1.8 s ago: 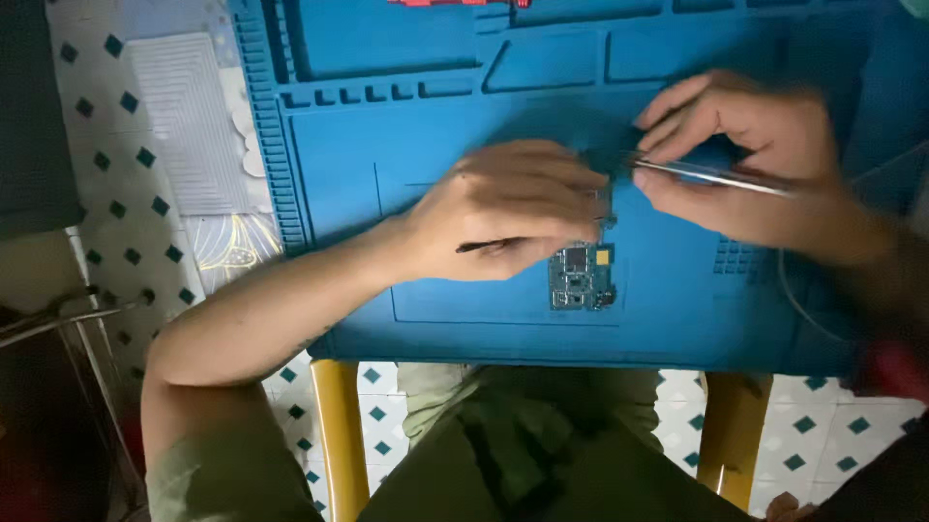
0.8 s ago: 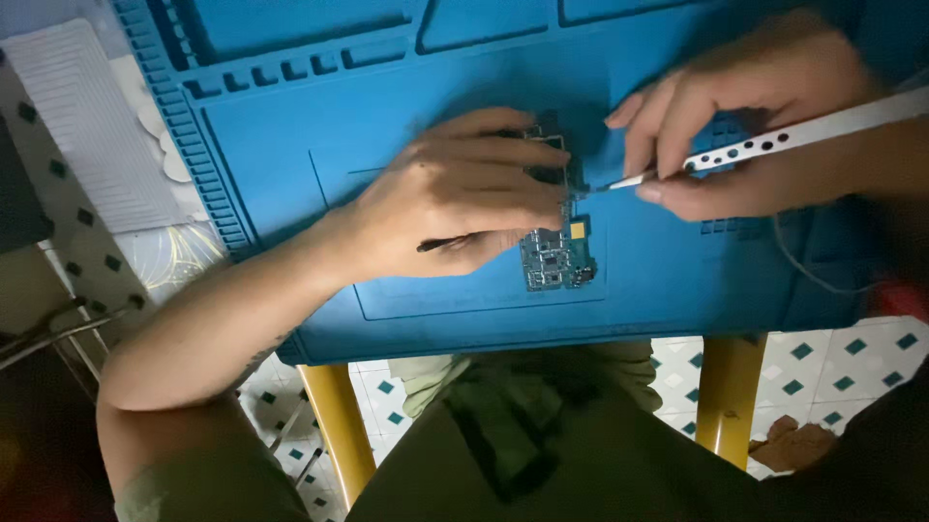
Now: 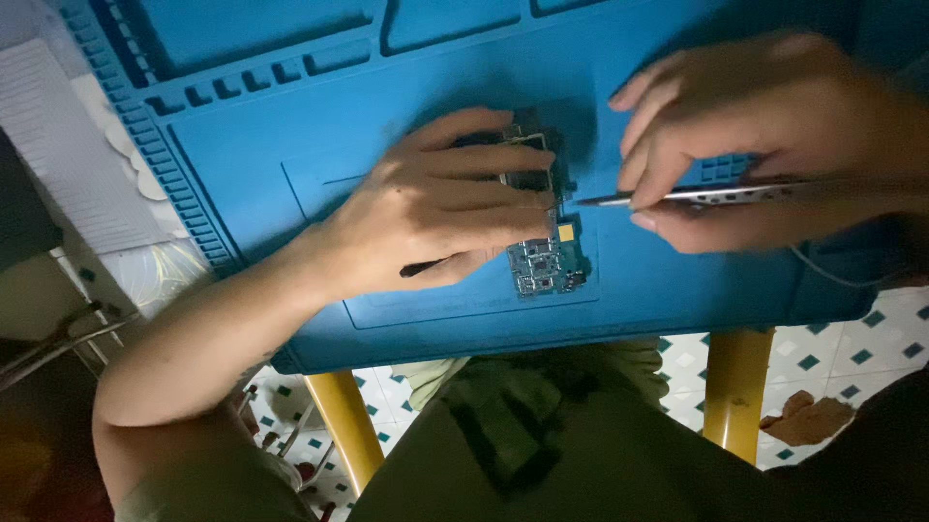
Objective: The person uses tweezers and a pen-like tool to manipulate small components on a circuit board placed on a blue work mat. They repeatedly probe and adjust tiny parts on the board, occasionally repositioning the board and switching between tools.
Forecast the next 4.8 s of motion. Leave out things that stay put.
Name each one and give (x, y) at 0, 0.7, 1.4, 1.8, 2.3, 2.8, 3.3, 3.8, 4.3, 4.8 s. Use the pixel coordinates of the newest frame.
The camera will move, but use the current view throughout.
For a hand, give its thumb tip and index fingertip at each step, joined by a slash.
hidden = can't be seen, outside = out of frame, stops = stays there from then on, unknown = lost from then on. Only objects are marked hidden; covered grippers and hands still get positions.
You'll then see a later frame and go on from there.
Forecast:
green phone circuit board: (543, 206) (543, 198) (543, 200) (543, 201) (534, 224) (518, 222) (517, 210) (518, 214) (519, 217) (514, 210)
silver perforated tweezers: (740, 193) (731, 202) (729, 213) (719, 232) (743, 74) (715, 205) (706, 201) (708, 204) (717, 212) (708, 199)
black pen-like tool: (428, 265) (426, 267) (427, 267) (429, 267) (430, 233) (418, 237) (426, 232) (426, 235) (429, 248) (424, 257)
left hand: (523, 226)/(551, 228) (528, 222)/(556, 224) (527, 225)/(556, 227) (523, 228)/(559, 225) (519, 221)/(536, 222) (498, 238)/(518, 235) (500, 223)/(530, 218) (503, 228)/(531, 218) (512, 214)/(539, 220) (507, 242)/(526, 246)
right hand: (655, 235)/(647, 213) (654, 238)/(653, 215) (642, 248)/(658, 222) (646, 263)/(662, 239) (676, 118)/(657, 97) (603, 228)/(608, 200) (592, 215)/(605, 199) (590, 215)/(600, 199) (594, 220)/(598, 200) (630, 242)/(620, 209)

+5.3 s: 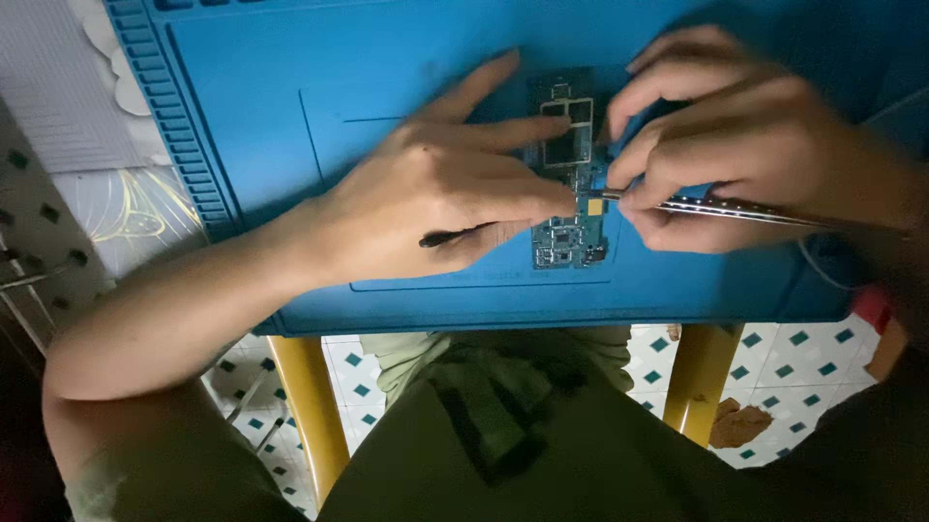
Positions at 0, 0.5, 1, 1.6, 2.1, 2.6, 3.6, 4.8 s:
silver perforated tweezers: (740, 212) (731, 218) (692, 244) (749, 223) (738, 246) (733, 251) stops
black pen-like tool: (453, 235) (465, 237) (467, 244) (469, 265) (468, 265) (471, 273) (488, 281) (463, 289)
left hand: (545, 213)/(573, 216) (540, 217)/(574, 219) (534, 207)/(579, 217) (547, 245)/(579, 252) (548, 241)/(584, 250) (543, 249)/(578, 255) (549, 242)/(580, 261) (555, 260)/(582, 245)
right hand: (626, 223)/(643, 203) (616, 215)/(646, 219) (615, 222)/(637, 223) (628, 250)/(643, 234) (618, 250)/(643, 246) (624, 259)/(647, 255) (618, 248)/(653, 260) (614, 238)/(665, 249)

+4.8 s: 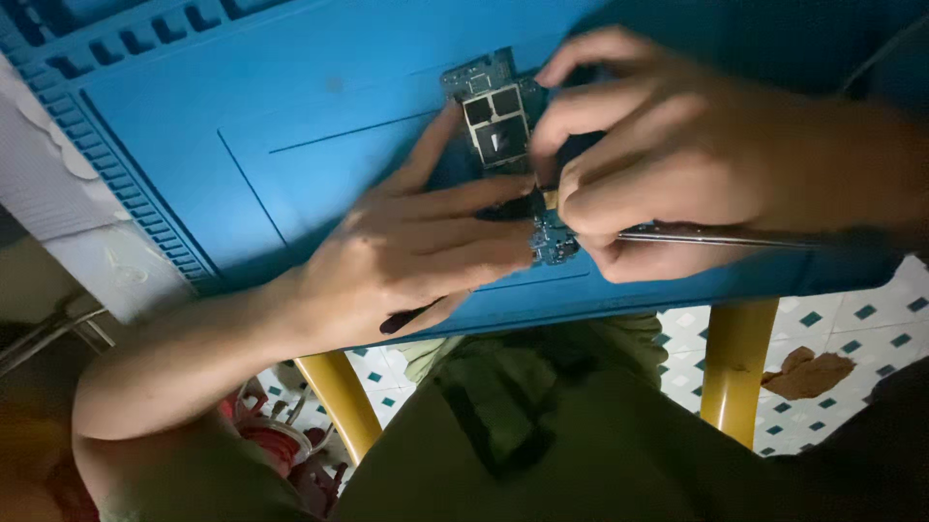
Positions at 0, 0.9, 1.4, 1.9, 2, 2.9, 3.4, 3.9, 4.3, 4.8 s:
silver perforated tweezers: (711, 238) (718, 227) (714, 231) (711, 231) (710, 232) (709, 229) (737, 213) (712, 229) (722, 232) (720, 234)
black pen-like tool: (406, 316) (405, 316) (408, 315) (408, 316) (408, 316) (408, 317) (419, 302) (419, 307) stops
left hand: (510, 267)/(533, 250) (509, 262)/(533, 253) (514, 261)/(537, 256) (516, 264)/(533, 255) (515, 263)/(534, 252) (513, 265)/(536, 253) (508, 254)/(539, 257) (503, 250)/(531, 261) (504, 247)/(535, 249) (511, 253)/(539, 251)
right hand: (571, 236)/(633, 242) (576, 229)/(632, 236) (586, 250)/(629, 240) (575, 232)/(624, 235) (575, 236)/(629, 242) (579, 246)/(630, 236) (588, 235)/(633, 236) (583, 228)/(626, 235) (586, 251)/(634, 253) (581, 245)/(622, 237)

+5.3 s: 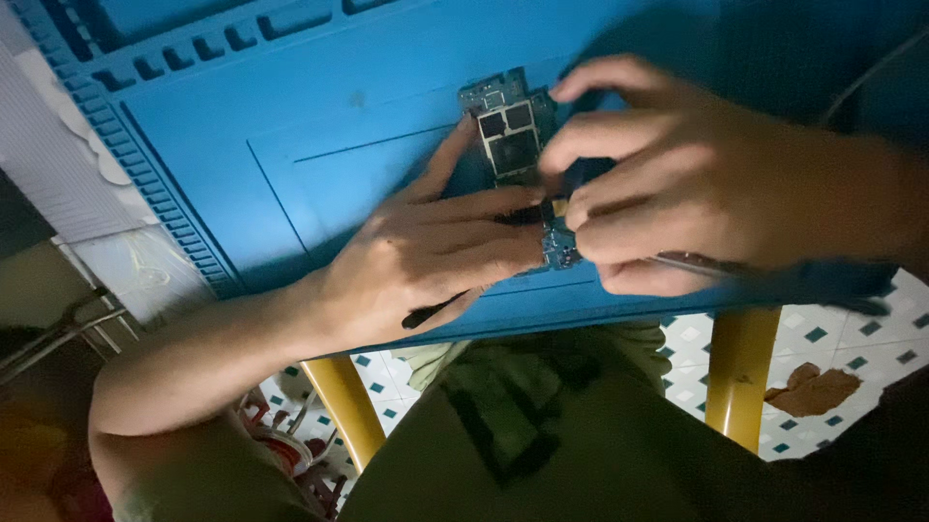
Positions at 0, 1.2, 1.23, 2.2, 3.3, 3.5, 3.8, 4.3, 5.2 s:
green phone circuit board: (521, 170) (503, 173) (502, 174) (499, 171) (497, 171) (495, 172) (494, 171) (497, 170) (487, 171)
silver perforated tweezers: (711, 268) (677, 254) (674, 254) (680, 253) (664, 243) (674, 249) (681, 254) (681, 260) (676, 244)
black pen-like tool: (430, 313) (416, 283) stops
left hand: (527, 261)/(548, 256) (492, 257)/(500, 276) (490, 255)/(501, 277) (483, 241)/(495, 271) (485, 247)/(493, 274) (484, 247)/(488, 273) (487, 246)/(487, 277) (485, 238)/(500, 270) (491, 269)/(488, 282)
right hand: (576, 259)/(620, 260) (573, 258)/(597, 252) (567, 257)/(596, 253) (582, 263)/(598, 254) (569, 261)/(585, 247) (580, 260)/(589, 251) (582, 266)/(597, 253) (578, 261)/(599, 254) (593, 276)/(593, 252)

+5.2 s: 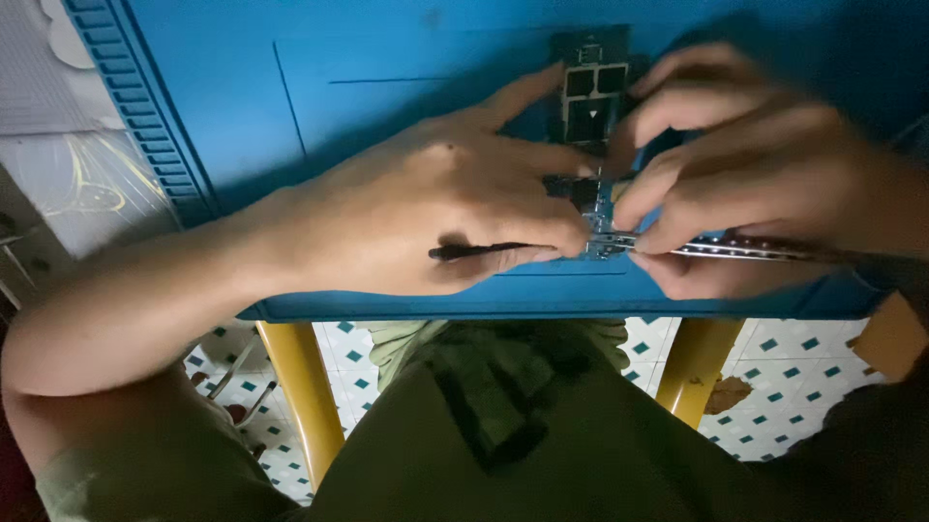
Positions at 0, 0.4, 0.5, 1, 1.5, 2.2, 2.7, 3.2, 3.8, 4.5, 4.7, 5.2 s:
silver perforated tweezers: (748, 251) (743, 268) (744, 270) (747, 280) (752, 288) (759, 328) (744, 343) (751, 295) stops
black pen-like tool: (479, 249) (441, 284) (445, 299) (474, 280) (476, 291) (474, 293) (478, 286) (477, 261) stops
left hand: (564, 250)/(568, 263) (554, 235)/(554, 255) (549, 256)/(552, 280) (566, 245)/(572, 263) (561, 250)/(574, 271) (565, 255)/(573, 272) (562, 250)/(577, 273) (570, 251)/(574, 269) (562, 248)/(576, 264) (556, 243)/(568, 268) (555, 248)/(563, 271) (565, 250)/(571, 270)
right hand: (648, 271)/(653, 247) (644, 284)/(659, 266) (649, 293)/(659, 273) (629, 287)/(645, 273) (633, 283)/(646, 278) (609, 281)/(634, 279) (615, 297)/(639, 291) (621, 277)/(641, 277) (616, 274)/(638, 271) stops

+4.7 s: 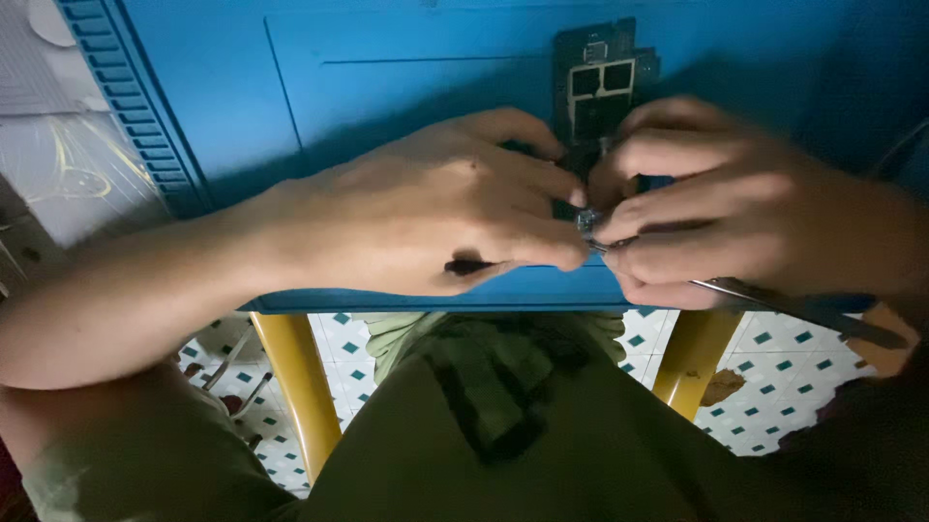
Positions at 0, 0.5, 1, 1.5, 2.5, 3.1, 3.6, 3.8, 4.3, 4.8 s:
green phone circuit board: (594, 133) (591, 135) (589, 137) (575, 278) (607, 222) (613, 213) (613, 213) (613, 213) (609, 229) (620, 197)
silver perforated tweezers: (755, 297) (752, 297) (731, 293) outside (763, 56) (725, 84) (751, 91) (745, 95) (645, 196) (632, 159)
black pen-like tool: (470, 267) (473, 260) (471, 255) (438, 241) (471, 162) (456, 136) (455, 78) (453, 80) (433, 72) (428, 64)
left hand: (556, 242)/(565, 266) (566, 244)/(573, 265) (556, 265)/(577, 276) (552, 303)/(558, 281) (565, 188)/(585, 150) (562, 160)/(567, 121) (542, 128)/(556, 34) (543, 126)/(553, 59) (542, 76)/(551, 34) (543, 63)/(545, 33)
right hand: (613, 273)/(640, 271) (612, 271)/(636, 270) (597, 271)/(642, 272) outside outside (618, 9)/outside (638, 5)/outside outside/(640, 0) (607, 285)/(527, 171) (601, 265)/(553, 133)

